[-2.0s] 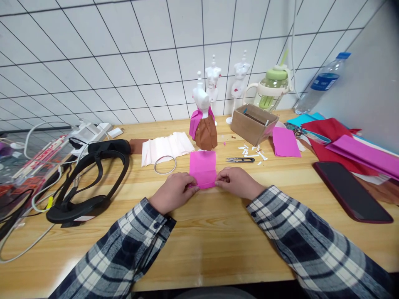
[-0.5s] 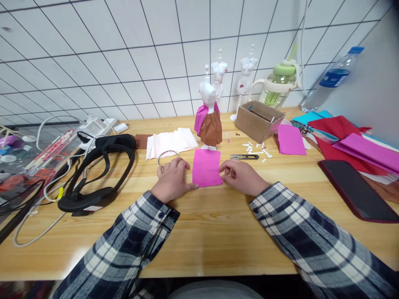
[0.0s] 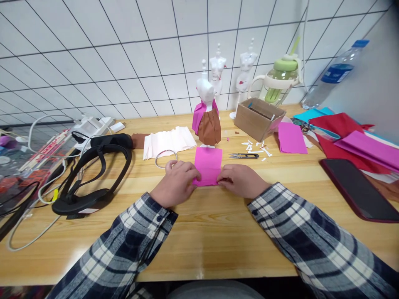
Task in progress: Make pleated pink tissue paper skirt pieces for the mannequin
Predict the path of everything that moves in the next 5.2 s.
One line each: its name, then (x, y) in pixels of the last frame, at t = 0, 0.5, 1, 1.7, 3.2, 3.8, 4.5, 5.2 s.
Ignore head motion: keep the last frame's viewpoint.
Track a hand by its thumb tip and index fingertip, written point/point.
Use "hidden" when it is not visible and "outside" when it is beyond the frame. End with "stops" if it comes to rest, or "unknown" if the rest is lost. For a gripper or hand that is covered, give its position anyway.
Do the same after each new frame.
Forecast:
pink tissue paper sheet: (208, 166) (206, 165) (175, 215) (209, 197) (217, 205) stops
left hand: (195, 185)/(200, 180) (204, 186)/(203, 184) (189, 183)/(184, 189) (200, 181)/(203, 183) (198, 181)/(199, 180) (199, 183)/(203, 184) (203, 189)/(204, 189) (202, 185)/(207, 184)
right hand: (220, 182)/(217, 183) (219, 180)/(218, 181) (232, 159)/(215, 164) (216, 202)/(208, 162) (220, 177)/(218, 177) (223, 177)/(220, 179) (216, 174)/(217, 167) (221, 171)/(222, 164)

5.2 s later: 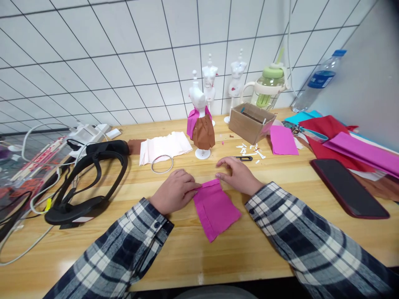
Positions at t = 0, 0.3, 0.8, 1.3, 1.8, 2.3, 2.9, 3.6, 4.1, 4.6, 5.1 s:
pink tissue paper sheet: (215, 209) (214, 206) (207, 204) stops
thin white tape roll: (162, 164) (162, 164) (162, 164) (185, 167) (193, 176) (196, 179) (196, 180) (175, 165) stops
left hand: (198, 189)/(203, 188) (195, 182)/(201, 178) (159, 173)/(159, 170) (189, 178)/(188, 179) (200, 191)/(206, 189) (198, 196)/(199, 197) (198, 190)/(200, 195) (185, 179)/(190, 172) (201, 194)/(204, 196) (201, 186)/(210, 184) (203, 190)/(208, 188)
right hand: (217, 175)/(218, 168) (220, 171)/(218, 169) (212, 189)/(208, 188) (210, 181)/(207, 177) (204, 186)/(204, 178) (203, 190)/(207, 184) (205, 188)/(205, 192) (205, 181)/(209, 184) (204, 188)/(207, 190) (207, 184)/(204, 183) (207, 186)/(207, 187)

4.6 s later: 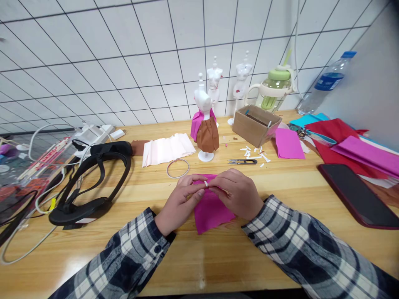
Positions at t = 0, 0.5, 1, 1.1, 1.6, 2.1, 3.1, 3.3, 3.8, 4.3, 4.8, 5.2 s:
small white tape strip: (206, 184) (207, 189) (205, 194) (205, 193) (203, 194) (202, 194) (232, 162) (245, 150) hidden hidden hidden hidden
left hand: (205, 189)/(214, 188) (207, 194)/(212, 192) (202, 194)/(208, 196) (203, 194)/(208, 195) (202, 193)/(205, 196) (201, 192)/(206, 196) (204, 192)/(208, 195) (203, 193)/(208, 196) (203, 194)/(209, 196) (203, 195)/(208, 197) (205, 190)/(208, 182) (206, 190)/(209, 183)
right hand: (211, 188)/(208, 187) (211, 189)/(211, 190) (208, 194)/(207, 195) (208, 193)/(207, 195) (207, 195)/(203, 196) (208, 196)/(204, 195) (234, 160)/(236, 158) (251, 153)/(248, 151) (244, 154)/(240, 151) (208, 193)/(206, 191) (223, 170)/(219, 166) (219, 178)/(218, 154)

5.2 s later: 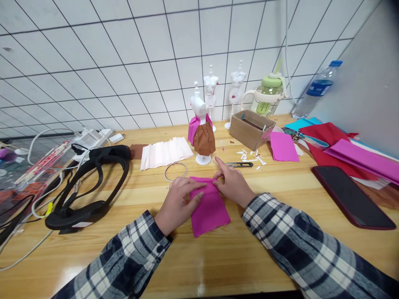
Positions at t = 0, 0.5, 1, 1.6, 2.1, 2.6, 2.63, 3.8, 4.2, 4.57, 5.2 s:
pink tissue paper sheet: (209, 208) (203, 222) (202, 221) (206, 224) (205, 217) (205, 222) (205, 222) (206, 219) (208, 220) (209, 219) (210, 217)
left hand: (203, 193)/(206, 186) (201, 197)/(205, 191) (199, 189)/(200, 192) (203, 192)/(204, 193) (200, 189)/(200, 191) (202, 193)/(204, 194) (202, 193)/(204, 195) (196, 189)/(199, 189) (196, 190)/(196, 191) stops
right hand: (216, 181)/(215, 157) (211, 193)/(204, 165) (207, 194)/(204, 190) (207, 189)/(204, 188) (208, 195)/(197, 188) (204, 194)/(201, 191) (204, 194)/(202, 192) (216, 187)/(210, 185) (216, 188)/(211, 186) (214, 190)/(210, 186) (219, 185)/(214, 186)

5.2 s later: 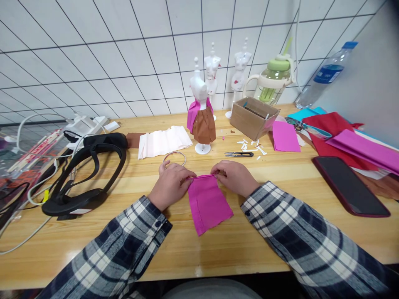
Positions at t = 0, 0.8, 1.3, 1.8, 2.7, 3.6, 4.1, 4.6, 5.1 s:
pink tissue paper sheet: (208, 204) (208, 205) (204, 203) (197, 167) (200, 168) stops
left hand: (191, 179)/(195, 179) (190, 185)/(199, 185) (192, 176)/(194, 167) (189, 181)/(189, 174) (196, 185)/(195, 185) (192, 181)/(195, 172) (193, 180)/(196, 182) stops
right hand: (217, 175)/(212, 176) (222, 174)/(214, 178) (214, 177)/(213, 177) (212, 181)/(211, 182) (211, 184)/(209, 184) (214, 179)/(211, 174) (213, 180)/(213, 174) (213, 186)/(210, 181) (211, 180)/(211, 181)

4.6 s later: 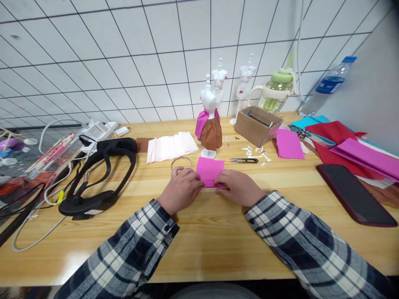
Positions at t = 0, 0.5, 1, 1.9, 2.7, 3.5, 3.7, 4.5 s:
pink tissue paper sheet: (209, 173) (208, 172) (207, 189) (214, 204) stops
right hand: (219, 190)/(216, 186) (217, 185)/(217, 185) (224, 169)/(219, 167) (219, 185)/(214, 179) (222, 183)/(218, 183) (222, 184)/(223, 187) (223, 186)/(223, 190) (230, 185)/(221, 189)

